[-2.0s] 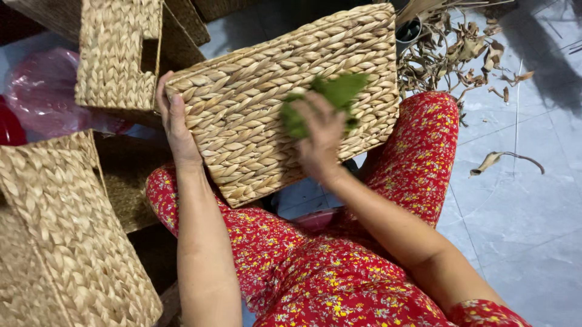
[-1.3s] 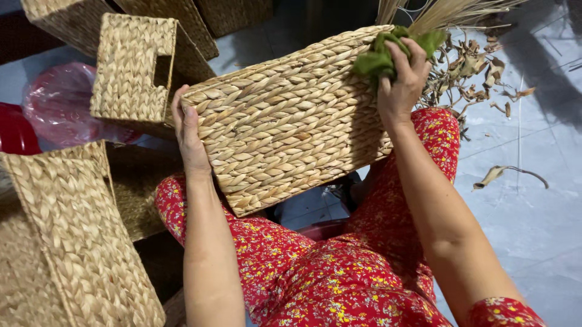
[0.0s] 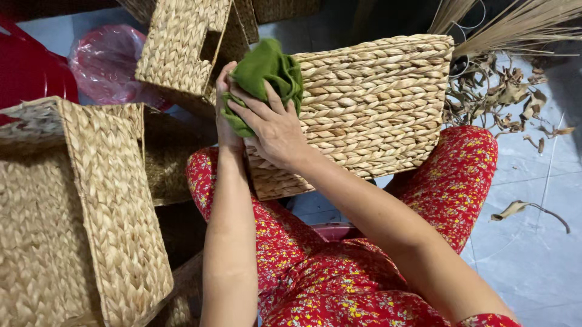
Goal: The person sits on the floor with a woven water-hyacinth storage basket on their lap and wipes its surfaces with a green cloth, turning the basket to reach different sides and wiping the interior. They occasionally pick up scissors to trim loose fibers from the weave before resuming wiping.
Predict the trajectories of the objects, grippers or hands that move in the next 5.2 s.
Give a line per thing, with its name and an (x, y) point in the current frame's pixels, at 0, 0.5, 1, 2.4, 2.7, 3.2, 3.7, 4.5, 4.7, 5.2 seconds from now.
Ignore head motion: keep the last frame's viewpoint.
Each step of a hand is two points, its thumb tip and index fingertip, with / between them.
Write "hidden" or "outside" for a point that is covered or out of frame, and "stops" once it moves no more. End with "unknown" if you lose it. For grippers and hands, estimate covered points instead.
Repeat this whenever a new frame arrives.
rectangular woven water-hyacinth basket: (344, 114) (340, 118) (343, 115) (327, 118) (328, 111) (325, 108) (337, 106) stops
green cloth: (264, 84) (388, 66) (292, 98) (369, 109) stops
yellow-handled scissors: hidden hidden hidden outside outside outside outside (342, 119) (339, 109) (331, 104)
left hand: (218, 80)/(235, 62) (227, 81)/(240, 63) (224, 83)/(236, 65) (227, 103)/(230, 92) (228, 101)/(233, 94) (229, 99)/(233, 93) (231, 103)/(235, 97) (278, 106)/(274, 100) (274, 103)/(272, 99) (272, 102)/(269, 100)
right hand: (257, 130)/(242, 102) (371, 85)/(365, 59) (294, 132)/(278, 119) outside outside outside unknown

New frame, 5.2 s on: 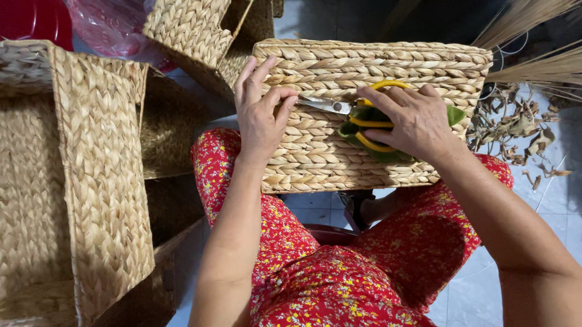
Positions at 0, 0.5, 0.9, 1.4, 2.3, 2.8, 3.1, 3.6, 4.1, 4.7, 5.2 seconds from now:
rectangular woven water-hyacinth basket: (366, 115) (366, 116) (366, 117) (367, 119) (357, 116) (356, 103) (361, 103) (365, 110) (358, 123) (355, 128) (355, 116)
green cloth: (387, 129) (387, 129) (387, 129) (387, 129) (387, 129) (387, 129) (387, 129) (394, 130) (305, 151) (431, 153) (278, 178)
yellow-handled scissors: (360, 112) (357, 113) (355, 111) (349, 116) outside outside hidden hidden hidden hidden hidden
left hand: (296, 96)/(292, 94) (296, 96)/(292, 94) (297, 96)/(292, 94) (293, 93)/(290, 92) (260, 72)/(249, 48) (262, 67)/(252, 45) (262, 70)/(252, 49) (263, 72)/(253, 46) (261, 77)/(250, 46) (260, 83)/(248, 51) (256, 84)/(246, 55)
right hand: (366, 135)/(362, 87) (362, 135)/(362, 89) (358, 133)/(355, 87) (352, 135)/(348, 96) outside outside unknown

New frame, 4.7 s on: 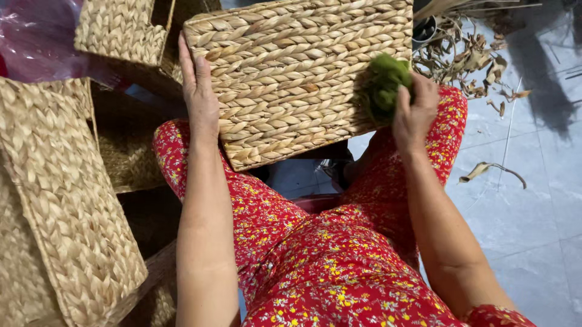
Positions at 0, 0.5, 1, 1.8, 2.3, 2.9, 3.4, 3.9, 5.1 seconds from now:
rectangular woven water-hyacinth basket: (305, 77) (304, 67) (301, 72) (317, 65) (315, 54) (332, 49) (329, 48) (323, 55) (323, 56)
green cloth: (386, 87) (244, 144) (410, 53) (421, 53) (429, 83) outside (352, 5) (289, 13) (243, 44)
left hand: (198, 50)/(180, 25) (195, 54)/(180, 31) (198, 52)/(181, 28) (204, 33)/(182, 9) (209, 52)/(189, 21) (214, 52)/(200, 24) (212, 51)/(200, 24) (208, 53)/(195, 26) (202, 51)/(190, 24)
right hand: (389, 92)/(394, 77) (254, 173)/(244, 162) (410, 60)/(413, 47) (420, 32)/(432, 10) (424, 41)/(409, 41) (345, 29)/outside (366, 36)/(355, 8) (290, 49)/(274, 31) (265, 95)/(246, 81)

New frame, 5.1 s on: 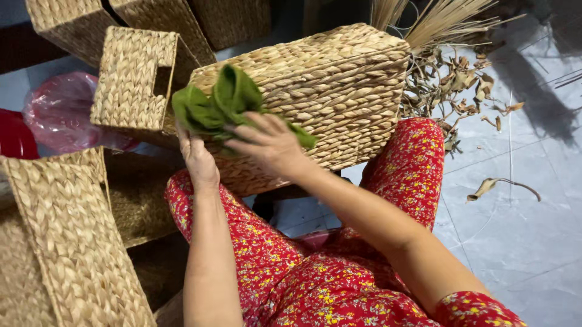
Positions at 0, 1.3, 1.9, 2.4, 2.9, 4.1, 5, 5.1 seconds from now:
rectangular woven water-hyacinth basket: (300, 109) (299, 107) (304, 106) (304, 104) (304, 120) (309, 128) (301, 145) (301, 143)
green cloth: (227, 109) (332, 132) (255, 177) (371, 123) (398, 138) hidden (416, 136) (372, 150)
left hand: (191, 121)/(181, 99) (196, 121)/(184, 98) (196, 121)/(185, 99) (198, 121)/(189, 99) (167, 130)/(184, 123) (209, 132)/(215, 139) (230, 201)/(228, 196) (231, 199)/(229, 195)
right hand: (252, 149)/(232, 140) (336, 149)/(334, 145) (272, 202)/(260, 198) (377, 133)/(374, 129) (413, 99)/(409, 102) (403, 113)/(398, 104) (435, 135)/(427, 124) (386, 146)/(380, 138)

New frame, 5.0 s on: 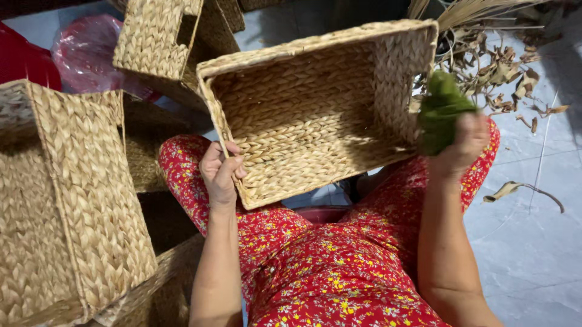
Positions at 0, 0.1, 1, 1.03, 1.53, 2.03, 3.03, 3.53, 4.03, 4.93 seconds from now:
rectangular woven water-hyacinth basket: (318, 111) (319, 109) (313, 97) (313, 97) (318, 104) stops
green cloth: (444, 114) (393, 123) (334, 129) (332, 129) (338, 138) (337, 138) (324, 120) stops
left hand: (239, 156)/(237, 151) (240, 155)/(238, 151) (234, 140)/(227, 113) (235, 141)/(228, 114) (262, 157)/(254, 136) (294, 184)/(295, 164) (334, 304)/(341, 304) unknown
right hand: (465, 114)/(459, 101) (409, 120)/(404, 111) (344, 117)/(347, 109) (343, 123)/(345, 114) (346, 127)/(347, 118) (346, 130)/(348, 118) (327, 101)/(330, 104) (323, 105)/(327, 105) stops

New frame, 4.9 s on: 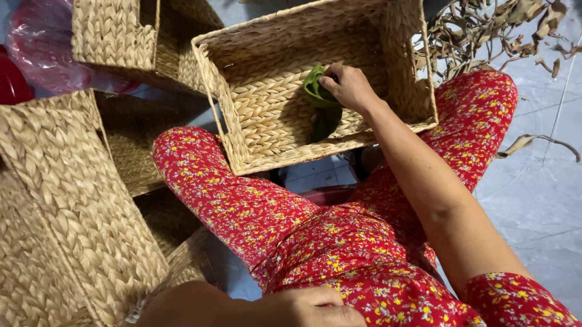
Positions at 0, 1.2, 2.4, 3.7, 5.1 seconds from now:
rectangular woven water-hyacinth basket: (315, 80) (317, 77) (321, 77) (322, 76) (289, 74)
green cloth: (322, 98) (264, 86) (346, 58) (293, 106) (354, 110)
left hand: outside/(351, 324) (219, 108)/(197, 73) (225, 104)/(203, 67) (228, 103)/(201, 63) (238, 118)/(222, 67)
right hand: (322, 80)/(326, 76) (281, 77)/(264, 66) (348, 68)/(343, 47) (289, 113)/(268, 105) (367, 107)/(353, 98)

